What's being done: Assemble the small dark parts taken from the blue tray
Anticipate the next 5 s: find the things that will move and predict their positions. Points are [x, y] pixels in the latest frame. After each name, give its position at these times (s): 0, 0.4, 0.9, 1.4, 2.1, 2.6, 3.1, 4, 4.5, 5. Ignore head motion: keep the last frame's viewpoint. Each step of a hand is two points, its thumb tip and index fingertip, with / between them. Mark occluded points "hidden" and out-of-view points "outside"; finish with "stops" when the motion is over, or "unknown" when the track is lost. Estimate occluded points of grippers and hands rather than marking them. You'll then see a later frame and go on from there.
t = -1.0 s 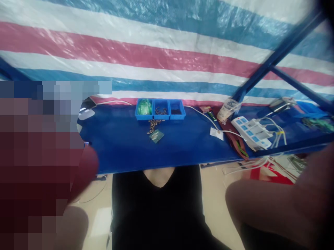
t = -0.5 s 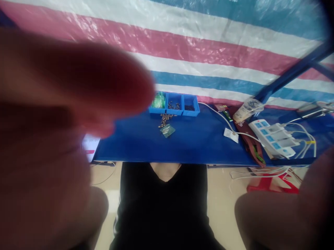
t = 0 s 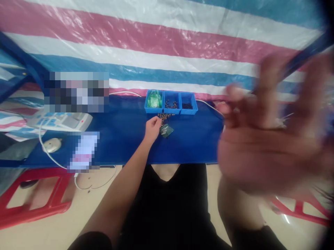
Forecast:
small green plastic bag: [166, 131] [166, 131] [167, 132] [167, 130] [176, 122] [174, 124] [173, 121] stops
left hand: [163, 119]/[161, 126] [161, 122]/[159, 129] [164, 125]/[155, 131] [163, 125]/[155, 132] [169, 126]/[170, 120] [168, 123]/[168, 124] [167, 122]/[168, 120] [165, 122]/[168, 121] [168, 123]/[168, 121] [168, 124]/[167, 118]
right hand: [238, 128]/[204, 118] [181, 121]/[183, 129] [174, 134]/[168, 129] [170, 136]/[165, 130] [183, 121]/[181, 120] [180, 123]/[179, 118] [178, 122]/[178, 122] [181, 122]/[178, 122] [178, 124]/[178, 121] [177, 124]/[177, 122]

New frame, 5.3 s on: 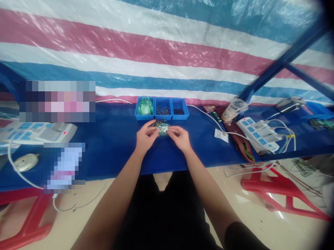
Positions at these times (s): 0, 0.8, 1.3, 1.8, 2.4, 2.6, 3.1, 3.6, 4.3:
small green plastic bag: [162, 128] [166, 134] [164, 130] [164, 130] [164, 130] [163, 130] [164, 131] [144, 112] [145, 107]
left hand: [159, 131]/[155, 121] [163, 136]/[163, 132] [161, 132]/[159, 131] [158, 132]/[160, 130] [160, 132]/[158, 128] [160, 133]/[159, 131] [158, 132]/[158, 128] [143, 118]/[137, 111] [146, 113]/[145, 107]

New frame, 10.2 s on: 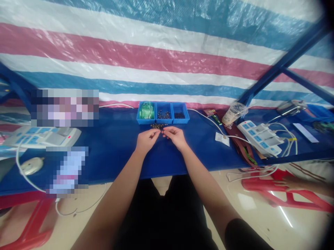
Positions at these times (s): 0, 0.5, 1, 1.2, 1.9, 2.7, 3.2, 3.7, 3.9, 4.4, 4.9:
small dark part: [162, 130] [162, 131] [162, 129] [162, 129] [161, 130] [162, 132] [162, 131] [162, 131] [163, 130] [161, 129] [172, 125]
right hand: [164, 132]/[163, 129] [164, 132]/[164, 129] [164, 132]/[164, 129] [164, 132]/[164, 129] [163, 132]/[163, 129] [163, 132]/[163, 129] [163, 132]/[161, 130] [162, 133]/[161, 133] [164, 130]/[162, 130] [164, 130]/[163, 129] [173, 124]/[172, 123]

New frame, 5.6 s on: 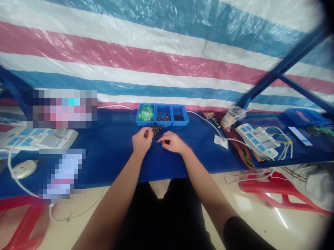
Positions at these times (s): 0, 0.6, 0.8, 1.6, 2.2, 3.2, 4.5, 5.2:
small dark part: [159, 142] [162, 131] stops
left hand: [150, 130]/[150, 130] [158, 135]/[158, 131] stops
right hand: [162, 144]/[157, 143] [166, 133]/[164, 132] [165, 133]/[163, 132] stops

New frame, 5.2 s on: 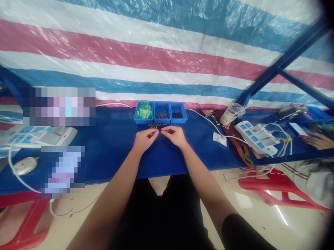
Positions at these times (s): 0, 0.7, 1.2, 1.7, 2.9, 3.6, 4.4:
small dark part: [160, 130] [160, 130] [161, 129] [172, 123] hidden hidden hidden
right hand: [162, 132]/[162, 130] [161, 132]/[161, 130] [164, 129]/[165, 127] [173, 124]/[171, 121] [162, 130]/[161, 130] stops

